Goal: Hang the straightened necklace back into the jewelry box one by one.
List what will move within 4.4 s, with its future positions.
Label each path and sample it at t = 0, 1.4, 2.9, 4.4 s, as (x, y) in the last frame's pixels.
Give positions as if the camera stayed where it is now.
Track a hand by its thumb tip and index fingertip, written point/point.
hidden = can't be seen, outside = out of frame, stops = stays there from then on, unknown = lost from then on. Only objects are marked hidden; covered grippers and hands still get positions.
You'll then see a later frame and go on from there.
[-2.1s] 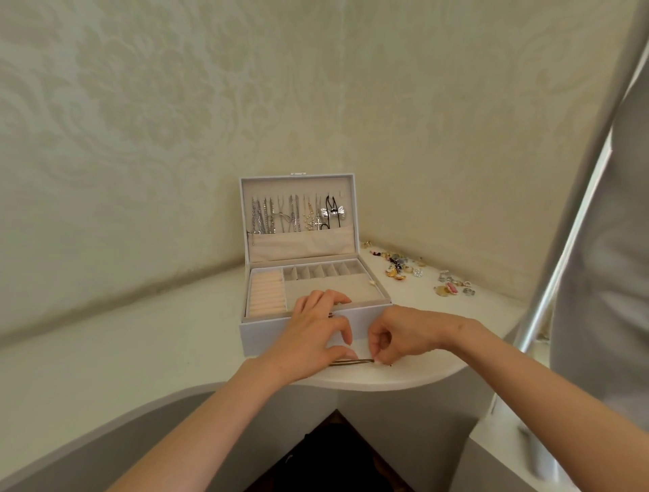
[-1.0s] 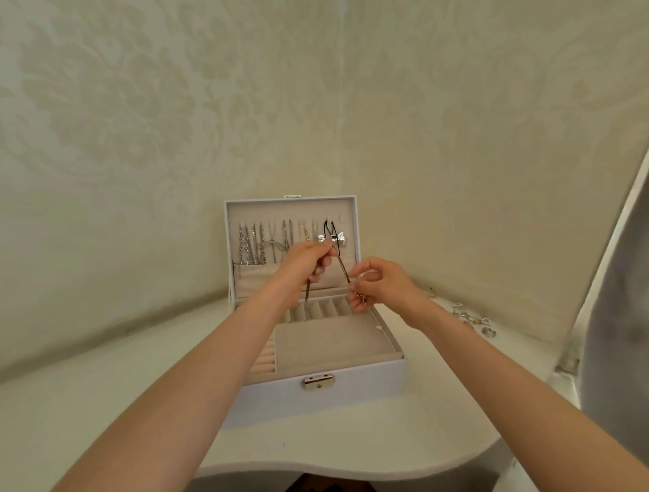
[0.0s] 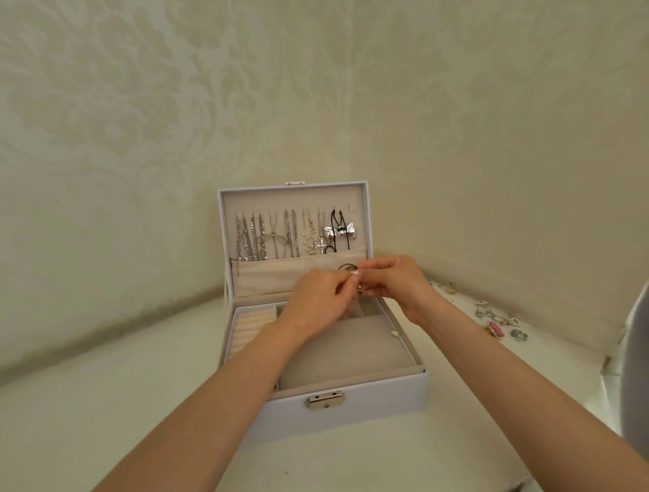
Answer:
left hand: (360, 273)/(354, 297) (347, 272)/(344, 271) (348, 267)/(346, 266) (347, 255)/(346, 256)
right hand: (355, 279)/(354, 270) (355, 267)/(353, 256) (363, 282)/(358, 264) (346, 258)/(349, 255)

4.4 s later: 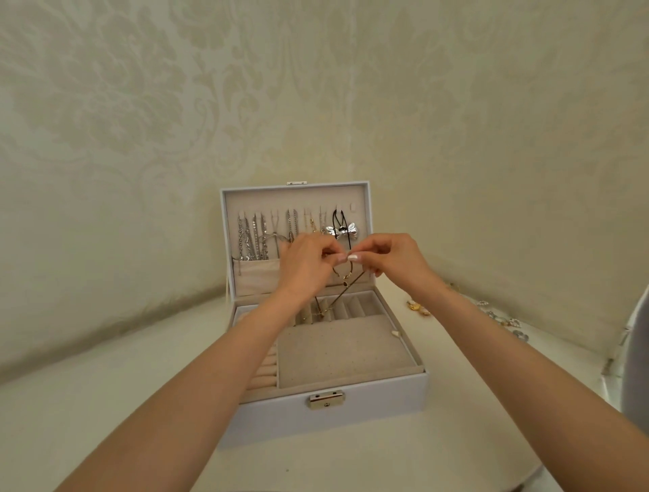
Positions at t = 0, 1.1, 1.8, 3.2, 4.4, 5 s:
brown cord necklace with gold charms: (347, 278) (356, 250) (355, 237) stops
left hand: (348, 255)/(347, 256) (357, 219)/(353, 216) (342, 196)/(341, 197) (338, 201)/(337, 201) (358, 259)/(362, 250) (338, 292)/(344, 260)
right hand: (347, 258)/(350, 255) (359, 229)/(362, 218) (366, 199)/(363, 200) (366, 203)/(357, 201) (367, 254)/(361, 248) (352, 263)/(369, 260)

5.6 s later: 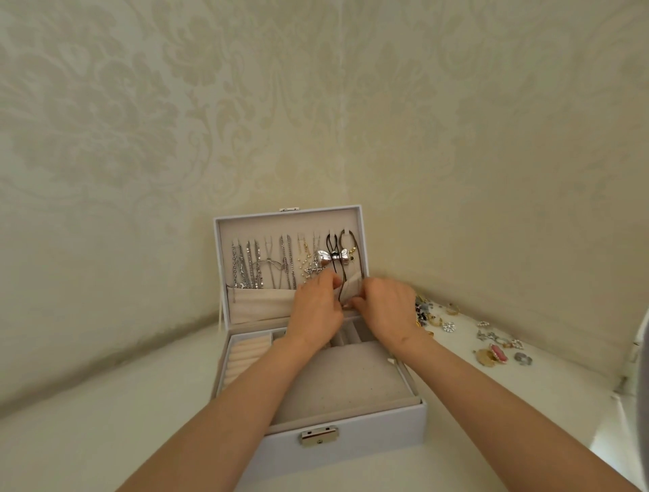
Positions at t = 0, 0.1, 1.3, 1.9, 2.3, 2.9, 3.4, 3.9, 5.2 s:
brown cord necklace with gold charms: (351, 259) (350, 259) (347, 258) (345, 254) (344, 251) (345, 251) (345, 251) (338, 257) (338, 257)
left hand: (332, 295)/(338, 280) (330, 294)/(341, 280) (325, 290)/(344, 277) (340, 286)/(332, 274) (332, 286)/(330, 276) (322, 275)/(324, 276) (329, 281)/(324, 276) (327, 277)/(322, 275) (273, 335)/(272, 324)
right hand: (350, 292)/(363, 293) (347, 294)/(360, 297) (354, 292)/(344, 273) (341, 270)/(348, 272) (336, 270)/(349, 271) (343, 279)/(342, 278) (338, 275)/(340, 274) (344, 290)/(341, 283) (373, 314)/(384, 298)

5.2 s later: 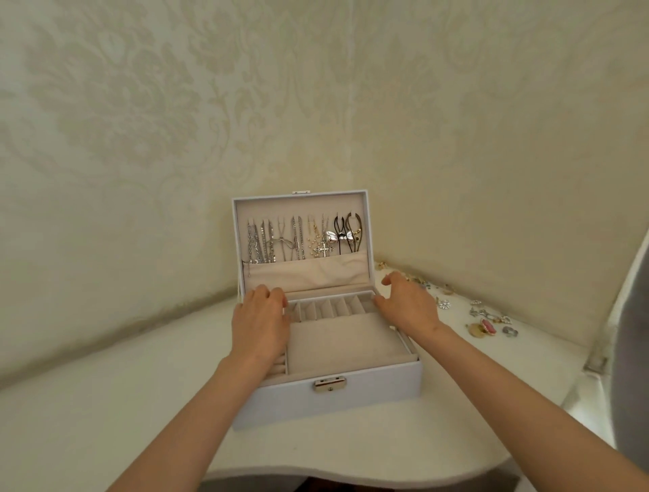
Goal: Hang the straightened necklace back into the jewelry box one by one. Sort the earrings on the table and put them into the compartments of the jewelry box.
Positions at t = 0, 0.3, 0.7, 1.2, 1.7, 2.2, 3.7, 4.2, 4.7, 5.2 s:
pile of earrings and rings: (456, 305) (456, 305) (456, 305) (456, 305) (439, 301) (428, 297) (428, 311) stops
left hand: (286, 306)/(284, 296) (280, 315)/(275, 311) (265, 314)/(259, 309) (348, 305)/(351, 297) (388, 290)/(392, 281) (377, 290)/(373, 264) (396, 287)/(420, 291) (396, 284)/(422, 280) (401, 285)/(425, 280) (401, 288)/(431, 295)
right hand: (376, 290)/(385, 277) (382, 295)/(386, 301) (365, 293)/(370, 307) (374, 288)/(376, 298) (478, 316)/(491, 305) (457, 310)/(470, 297) (444, 296)/(431, 283) (465, 295)/(448, 283) (475, 291)/(458, 278) (502, 293)/(487, 277)

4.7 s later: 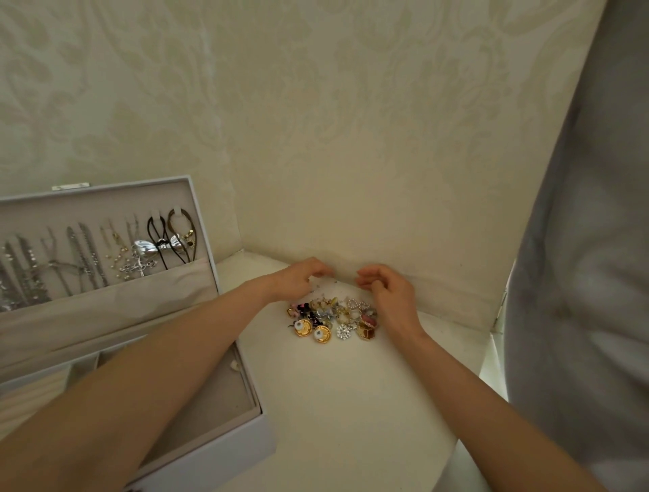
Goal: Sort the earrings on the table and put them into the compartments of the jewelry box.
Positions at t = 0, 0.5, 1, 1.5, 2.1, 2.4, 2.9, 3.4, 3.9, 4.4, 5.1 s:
white jewelry box: (115, 360) (115, 360) (115, 360) (115, 360) (115, 360) (115, 360) (115, 360) (115, 360) (104, 365) (127, 334) (215, 282)
pile of earrings and rings: (332, 319) (331, 318) (334, 318) (334, 325) (334, 366) (338, 390) stops
left hand: (299, 287)/(327, 275) (299, 291)/(334, 293) (312, 300)/(341, 293) (321, 351)/(334, 302) (324, 397)/(341, 354) (326, 364)/(338, 334) (269, 349)/(273, 309) (253, 458)/(255, 333) outside/(185, 438) (205, 441)/(219, 376) (294, 359)/(300, 307)
right hand: (378, 285)/(358, 273) (404, 284)/(387, 270) (414, 287)/(395, 286) (331, 294)/(317, 298) (321, 327)/(319, 348) (332, 318)/(320, 339) (281, 347)/(270, 350) (300, 359)/(280, 371) (298, 385)/(276, 401) (251, 331)/(258, 347) (370, 314)/(352, 336)

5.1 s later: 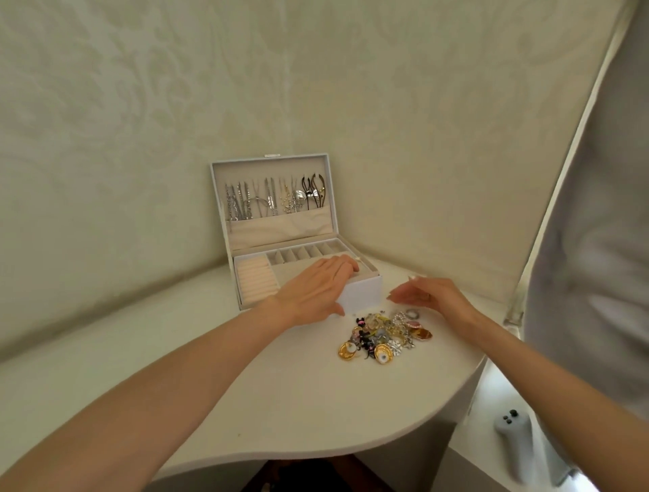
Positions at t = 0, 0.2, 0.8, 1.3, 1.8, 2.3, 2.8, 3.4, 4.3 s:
white jewelry box: (291, 246) (296, 246) (297, 249) (297, 249) (297, 249) (299, 255) (298, 262) stops
pile of earrings and rings: (384, 337) (384, 336) (370, 346) (328, 363) (322, 370) stops
silver ring: (412, 314) (412, 314) (412, 314) (412, 314) (412, 314) (412, 314) (412, 314) (352, 341) (306, 318)
left hand: (347, 308)/(353, 270) (345, 310)/(348, 275) (359, 368)/(345, 312) (328, 371)/(320, 317) (248, 330)/(235, 302) (252, 345)/(238, 311) (227, 344)/(221, 312) (280, 351)/(295, 349) (312, 318)/(305, 317)
right hand: (408, 278)/(393, 295) (399, 287)/(384, 302) (363, 295)/(346, 313) (327, 303)/(312, 322) (395, 301)/(401, 277) (383, 319)/(381, 301) (391, 318)/(392, 298) (356, 339)/(350, 343) (321, 373)/(325, 366)

